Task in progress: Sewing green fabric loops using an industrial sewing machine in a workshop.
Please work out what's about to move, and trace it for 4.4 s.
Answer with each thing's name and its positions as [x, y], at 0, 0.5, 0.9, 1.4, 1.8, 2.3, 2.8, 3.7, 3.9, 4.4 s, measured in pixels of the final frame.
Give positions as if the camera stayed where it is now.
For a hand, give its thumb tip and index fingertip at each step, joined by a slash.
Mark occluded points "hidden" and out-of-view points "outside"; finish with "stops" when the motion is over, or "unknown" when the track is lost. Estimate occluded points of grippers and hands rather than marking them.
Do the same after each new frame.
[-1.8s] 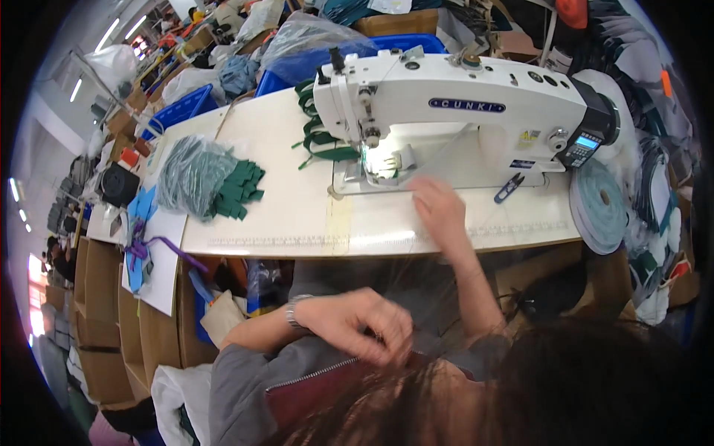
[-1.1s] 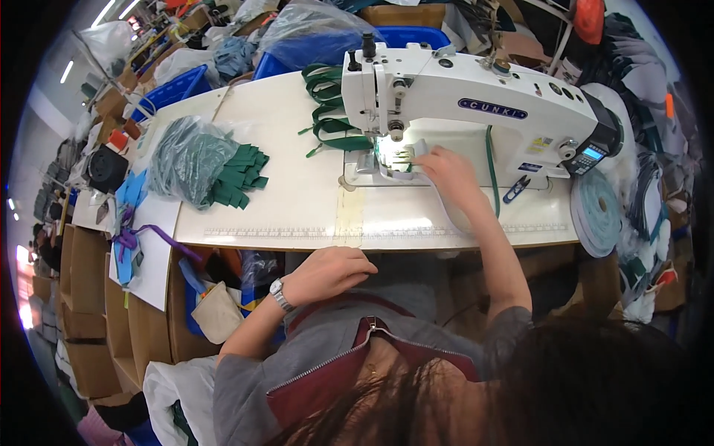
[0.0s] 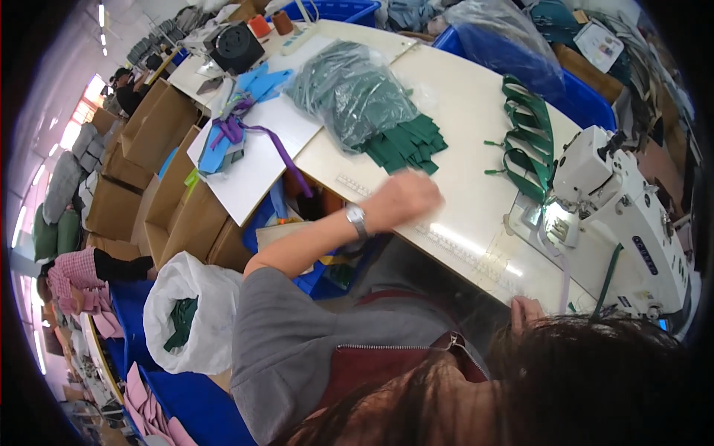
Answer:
green zipper strip: hidden [378, 130] [415, 143] [460, 165] [464, 165] [456, 172] [460, 168] [463, 166] [487, 163] [505, 166]
left hand: [427, 207]/[436, 203] [396, 141]/[408, 137] [476, 174]/[489, 170] [510, 223]/[523, 225] [514, 218]/[527, 216] [513, 223]/[524, 219] [515, 218]/[522, 218] [514, 201]/[519, 198] [481, 163]/[498, 157] [501, 169]/[513, 153]
right hand: [513, 304]/[517, 303] [518, 296]/[520, 294] [520, 287]/[522, 287] [514, 295]/[519, 293] [510, 298]/[515, 294] [508, 300]/[513, 297] [516, 294]/[521, 289] [518, 291]/[522, 287] [508, 279]/[514, 270] [508, 227]/[488, 229]

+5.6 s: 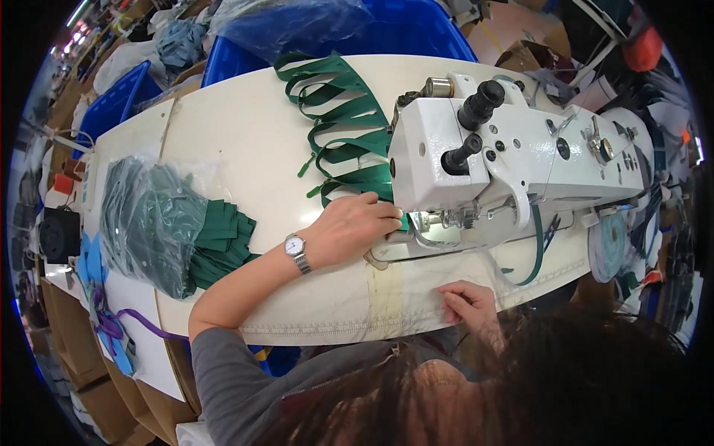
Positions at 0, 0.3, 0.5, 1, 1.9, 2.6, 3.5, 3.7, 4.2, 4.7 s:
green zipper strip: hidden hidden hidden hidden hidden [239, 248] [296, 228] [292, 230] stops
left hand: [380, 232]/[393, 225] [379, 227]/[395, 217] [386, 229]/[396, 221] [386, 238]/[400, 223] [371, 227]/[388, 213] [235, 266]/[235, 254] [383, 232]/[396, 223] [383, 227]/[394, 217] [387, 232]/[398, 222] [384, 235]/[396, 224]
right hand: [446, 297]/[438, 292] [444, 295]/[437, 290] [445, 295]/[437, 291] [437, 300]/[434, 291] [432, 298]/[433, 290] [273, 261]/[269, 258] [450, 289]/[451, 281] stops

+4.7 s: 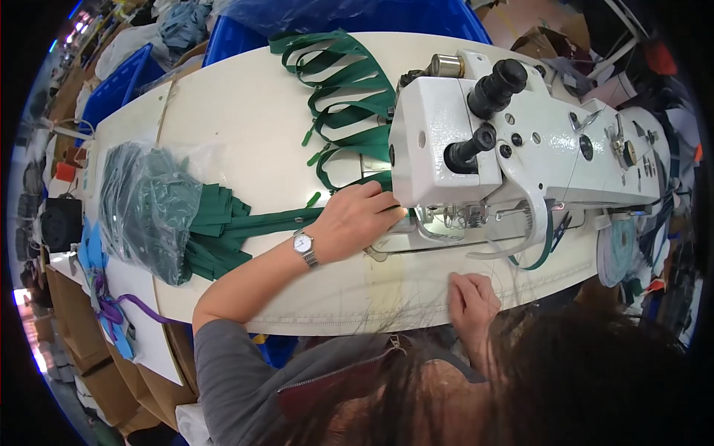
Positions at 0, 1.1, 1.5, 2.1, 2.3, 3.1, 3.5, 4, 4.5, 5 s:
green zipper strip: [290, 220] [293, 212] [324, 222] [311, 193] [313, 190] [324, 180] [323, 180] [324, 170] [319, 162] [319, 162]
left hand: [386, 223]/[398, 212] [380, 204]/[387, 196] [327, 239]/[339, 188] [355, 236]/[376, 222] [369, 230]/[386, 219] [386, 218]/[400, 208] [384, 219]/[400, 208] [383, 209]/[396, 201] [228, 194]/[228, 184] [203, 217]/[203, 208]
right hand: [454, 285]/[456, 276] [455, 284]/[458, 275] [367, 300]/[369, 258] [388, 226]/[373, 245] [412, 252]/[399, 255] [452, 273]/[448, 265] [452, 273]/[446, 266] [455, 273]/[450, 264] [427, 269]/[423, 260] [241, 205]/[244, 197]

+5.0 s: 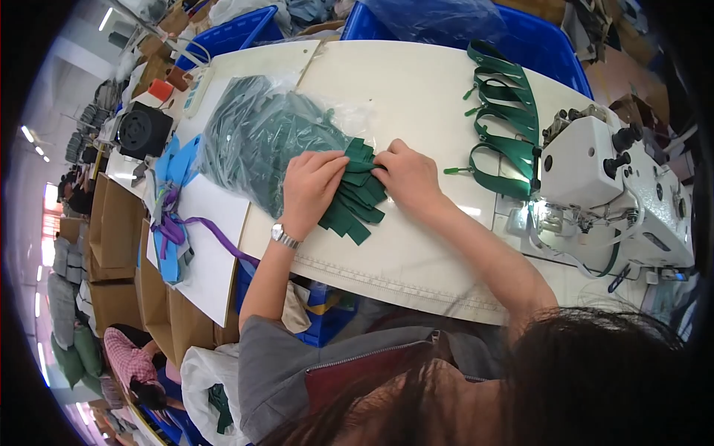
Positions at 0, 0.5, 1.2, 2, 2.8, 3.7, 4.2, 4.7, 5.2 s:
green zipper strip: [340, 165] [362, 175] [428, 190] [430, 190] [432, 179] [469, 188] [465, 180] stops
green zipper strip: [363, 178] [364, 193] [374, 192] stops
left hand: [339, 168]/[342, 160] [429, 192]/[438, 188] [501, 232]/[515, 223] [505, 229]/[518, 223] [439, 182]/[442, 172] [481, 242]/[499, 241] [500, 228]/[514, 222] [503, 228]/[513, 223] [506, 223]/[511, 219]
right hand: [375, 172]/[379, 166] [463, 237]/[463, 226] [530, 299]/[535, 291] [530, 299]/[536, 291] [532, 297]/[537, 289] [507, 248]/[495, 255] [538, 290]/[534, 283] stops

